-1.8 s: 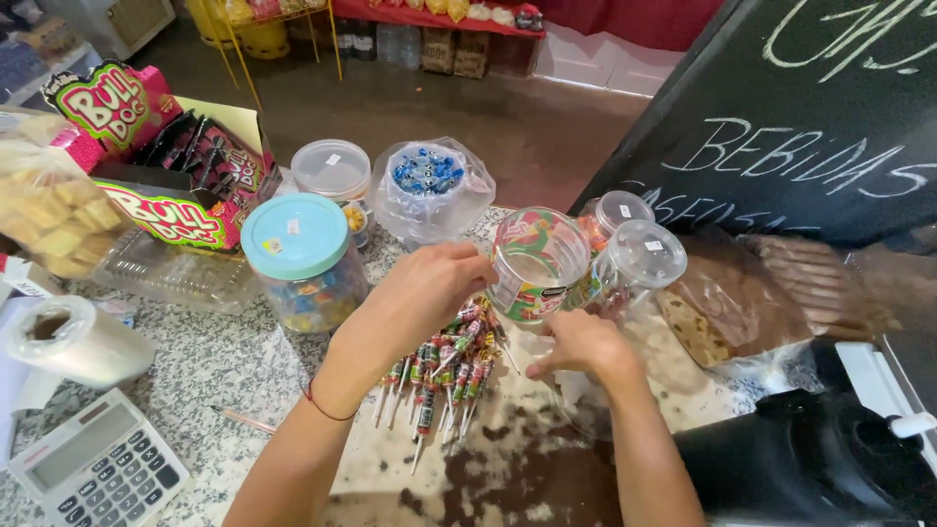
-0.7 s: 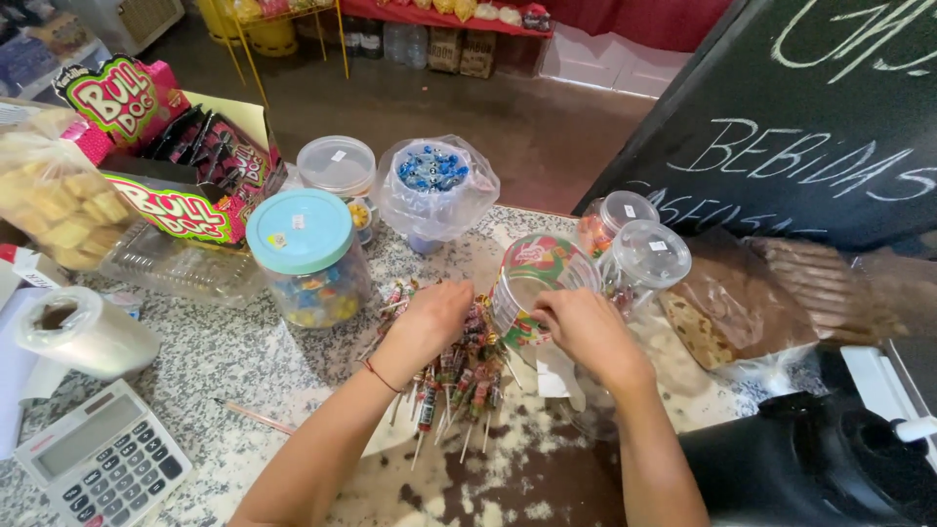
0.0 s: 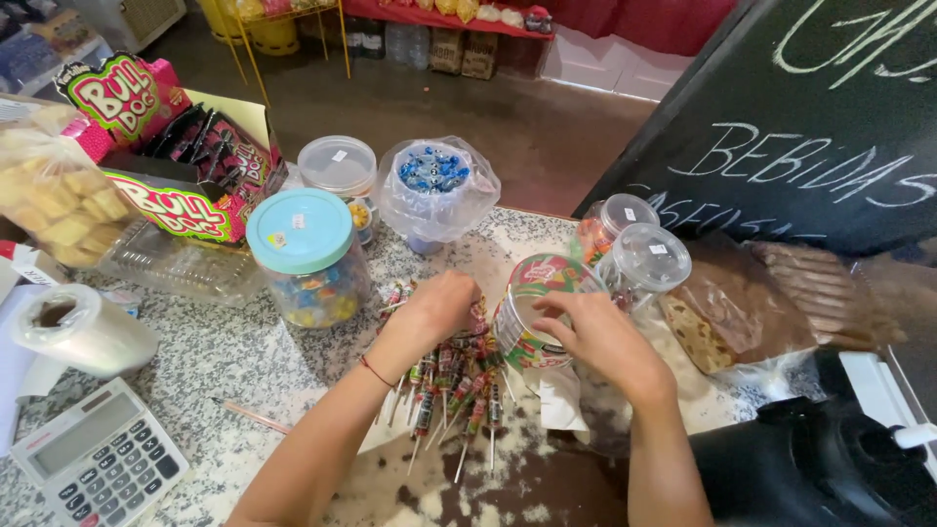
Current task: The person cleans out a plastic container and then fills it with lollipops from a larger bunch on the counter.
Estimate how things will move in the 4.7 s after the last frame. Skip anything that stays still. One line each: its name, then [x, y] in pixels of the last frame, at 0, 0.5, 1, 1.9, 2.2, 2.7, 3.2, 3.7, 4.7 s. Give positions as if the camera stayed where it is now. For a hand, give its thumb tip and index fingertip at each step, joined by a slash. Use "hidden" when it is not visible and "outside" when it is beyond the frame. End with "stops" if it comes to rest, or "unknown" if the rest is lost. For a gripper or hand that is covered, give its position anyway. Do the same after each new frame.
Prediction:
wrapped lollipop: [477, 309] [497, 256] [536, 262] [557, 285] [543, 293] [536, 291] hidden hidden hidden
wrapped lollipop: hidden hidden hidden hidden hidden [493, 310] [516, 247] [541, 257] [543, 291]
left hand: [471, 327]/[462, 315] [509, 280]/[505, 244] [516, 265]/[499, 245] [472, 331]/[471, 328] [473, 328]/[471, 328] [481, 316]/[481, 310] [519, 246]/[502, 213] [546, 270]/[531, 246] [470, 330]/[470, 327]
right hand: [537, 325]/[530, 317] [518, 302]/[521, 281] [565, 270]/[571, 254] [583, 277]/[566, 275] [576, 274]/[559, 267] [562, 255]/[558, 251] [530, 291]/[538, 256] [598, 243]/[601, 229] [556, 266]/[553, 265]

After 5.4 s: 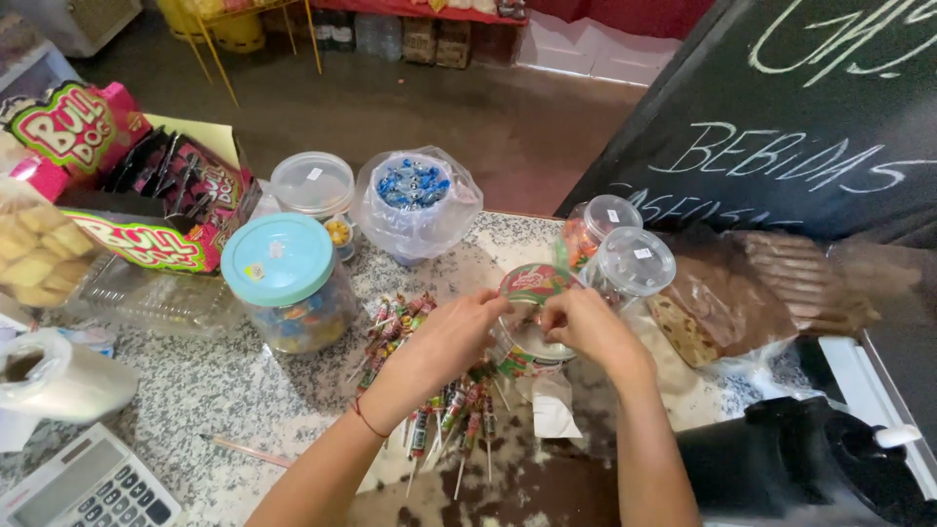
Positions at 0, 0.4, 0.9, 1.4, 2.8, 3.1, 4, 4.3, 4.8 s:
clear plastic container with red and green label: [536, 319] [554, 321] [556, 321] [556, 319] [548, 341] [552, 339] stops
wrapped lollipop: [534, 319] [537, 330] [519, 323] [523, 324] hidden [526, 340] stops
wrapped lollipop: hidden hidden hidden hidden [524, 280] [544, 296] [530, 320] [538, 340] [538, 340]
left hand: [483, 347]/[503, 318] [516, 353]/[510, 353] [523, 363]/[512, 351] [522, 351]/[516, 332] [531, 294]/[523, 280] [543, 357]/[531, 295] [528, 366]/[520, 298] [462, 318]/[461, 315] [444, 312]/[449, 315]
right hand: [550, 341]/[545, 337] [547, 346]/[536, 323] [526, 352]/[527, 339] [534, 332]/[530, 333] [523, 308]/[535, 300] [549, 317]/[550, 311] [541, 328]/[537, 322] [579, 298]/[572, 291] [586, 304]/[586, 294]

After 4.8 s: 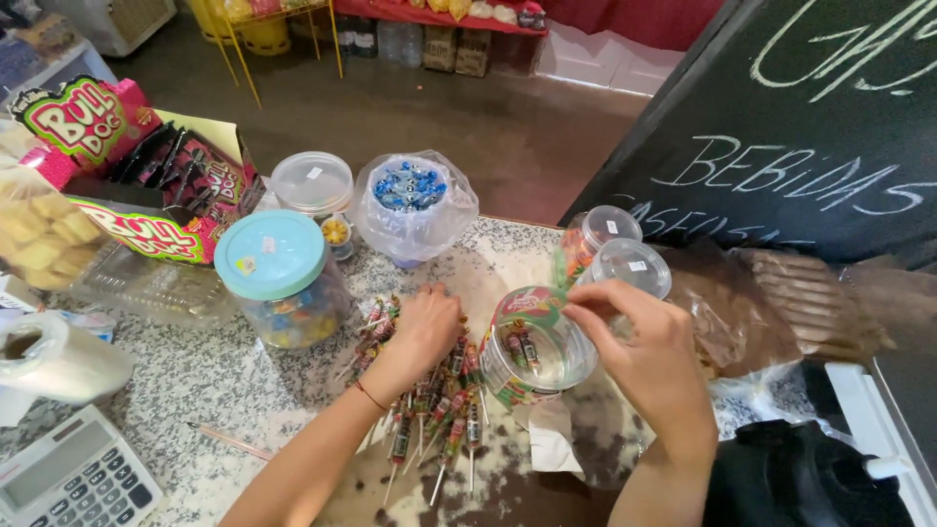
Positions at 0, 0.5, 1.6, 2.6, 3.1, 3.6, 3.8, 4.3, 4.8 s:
wrapped lollipop: hidden [463, 298] [530, 319] [537, 345] stops
wrapped lollipop: hidden hidden hidden hidden hidden hidden [465, 322] [506, 291] [561, 317]
left hand: [437, 318]/[442, 321] [473, 298]/[467, 285] [522, 391]/[508, 304] [505, 382]/[501, 302] [418, 307]/[415, 317] [447, 327]/[434, 332] [454, 328]/[440, 328] [509, 301]/[495, 285] [504, 304]/[514, 292]
right hand: [566, 313]/[566, 304] [543, 299]/[538, 297] [540, 347]/[540, 340] [554, 339]/[548, 339] [593, 312]/[590, 305] [601, 309]/[600, 304] [581, 305]/[580, 295] [494, 333]/[516, 317] [546, 333]/[539, 319]

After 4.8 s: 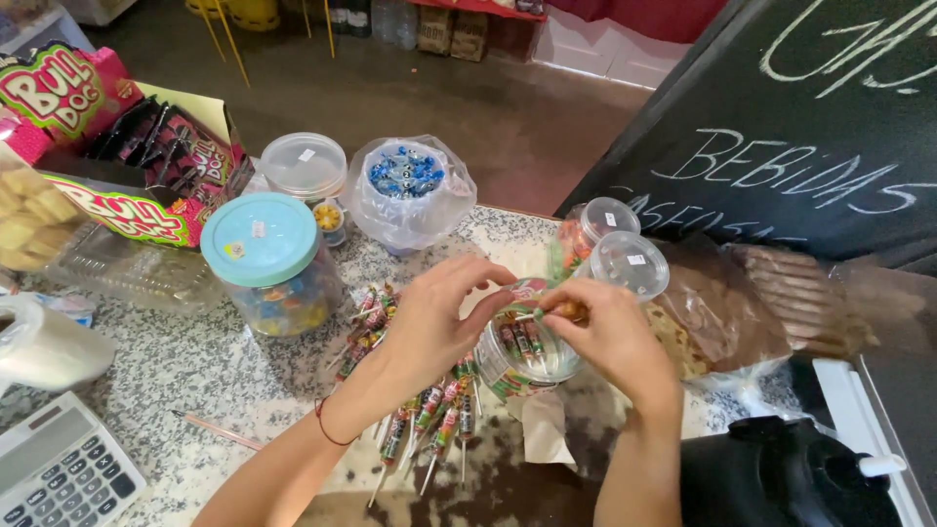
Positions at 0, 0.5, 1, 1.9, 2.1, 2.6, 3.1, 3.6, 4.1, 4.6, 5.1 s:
wrapped lollipop: [561, 310] [507, 327] [508, 335] [536, 335] [536, 335] hidden hidden hidden hidden hidden hidden
wrapped lollipop: hidden hidden hidden hidden [467, 335] [496, 287] [516, 279] [523, 326] [526, 329] [530, 333] hidden
wrapped lollipop: hidden hidden hidden hidden hidden hidden hidden hidden hidden [448, 297] [504, 281]
left hand: [505, 297]/[516, 284] [499, 294]/[511, 287] [498, 294]/[507, 290] [445, 324]/[446, 341] [469, 329]/[460, 321] [483, 281]/[496, 259] [487, 289]/[492, 240] [413, 309]/[416, 310] [429, 318]/[430, 323] [448, 304]/[452, 289] [482, 292]/[483, 273]
right hand: [545, 326]/[539, 312] [511, 349]/[519, 347] [520, 355]/[516, 351] [574, 295]/[572, 286] [577, 282]/[568, 277] [510, 306]/[517, 294] [514, 303]/[521, 293] [531, 347]/[530, 341] [525, 343]/[517, 346] [539, 289]/[528, 283] [522, 291]/[521, 264]

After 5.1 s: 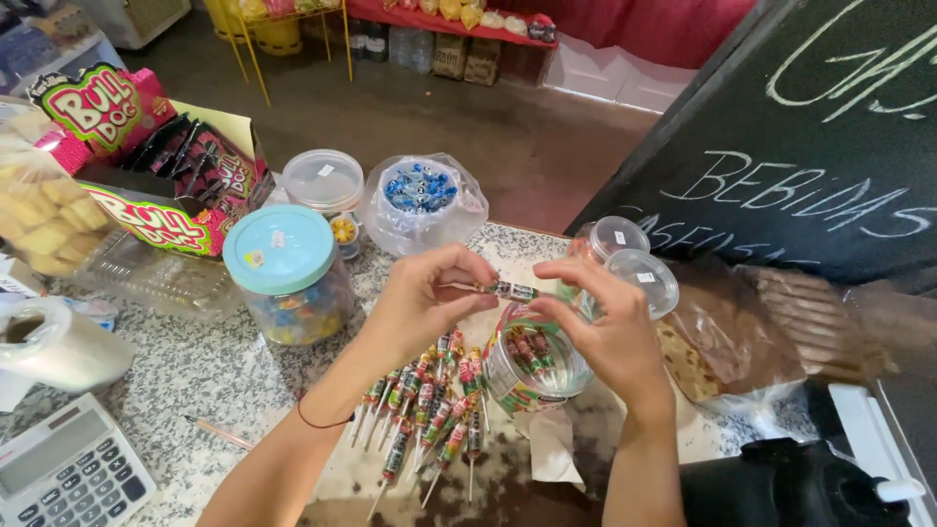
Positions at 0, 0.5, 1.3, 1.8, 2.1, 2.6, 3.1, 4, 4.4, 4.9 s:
wrapped lollipop: [514, 291] [523, 302] [531, 329] [531, 341] [529, 340] [540, 346] hidden hidden hidden hidden
wrapped lollipop: hidden hidden hidden hidden hidden [485, 271] [511, 285] [535, 339] [535, 340] [544, 349]
left hand: [492, 303]/[493, 284] [502, 315]/[503, 296] [430, 333]/[433, 332] [437, 327]/[438, 326] [439, 322]/[439, 311] [488, 290]/[488, 241] [504, 299]/[502, 263] [444, 345]/[444, 344] [436, 338]/[438, 338] [458, 339]/[448, 311]
right hand: [531, 302]/[530, 276] [517, 314]/[512, 291] [540, 345]/[539, 337] [538, 360]/[544, 345] [540, 362]/[547, 345] [561, 292]/[552, 286] [507, 320]/[524, 314] [548, 342]/[552, 339] [549, 342]/[545, 343] [573, 307]/[569, 300]

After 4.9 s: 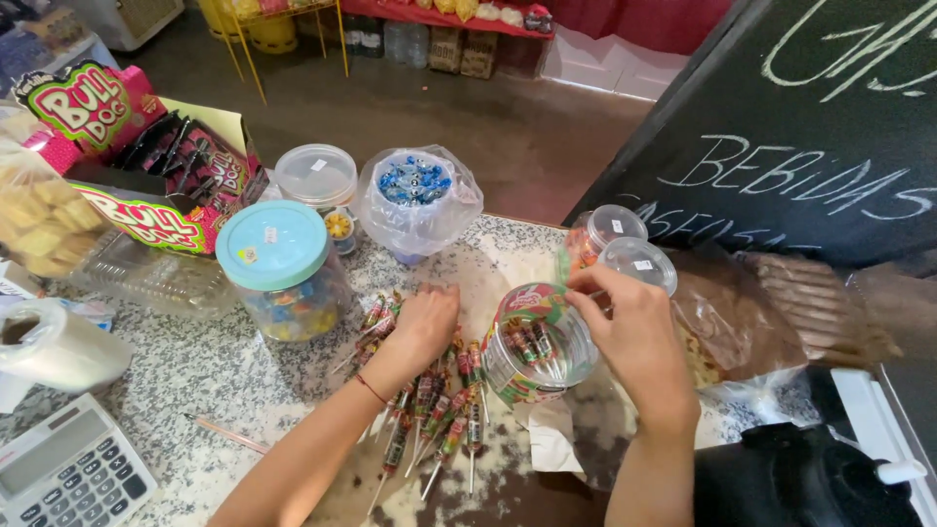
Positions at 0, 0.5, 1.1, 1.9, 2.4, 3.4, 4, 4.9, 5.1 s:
wrapped lollipop: hidden hidden [490, 284] [533, 335] [528, 335] [537, 337] [537, 337] hidden hidden
wrapped lollipop: hidden hidden hidden hidden hidden [471, 321] [553, 293] [545, 336] [542, 338]
left hand: [457, 333]/[447, 306] [468, 320]/[459, 291] [481, 270]/[474, 217] [474, 364]/[463, 367] [463, 384]/[473, 377] [482, 339]/[496, 337] [504, 286]/[504, 239] [503, 294]/[517, 284] [476, 317]/[474, 322]
right hand: [569, 296]/[564, 289] [568, 297]/[560, 288] [493, 309]/[505, 291] [542, 334]/[539, 338] [537, 353]/[538, 343] [528, 291]/[517, 284] [550, 326]/[569, 303] [562, 349]/[562, 345] [557, 342]/[557, 345]

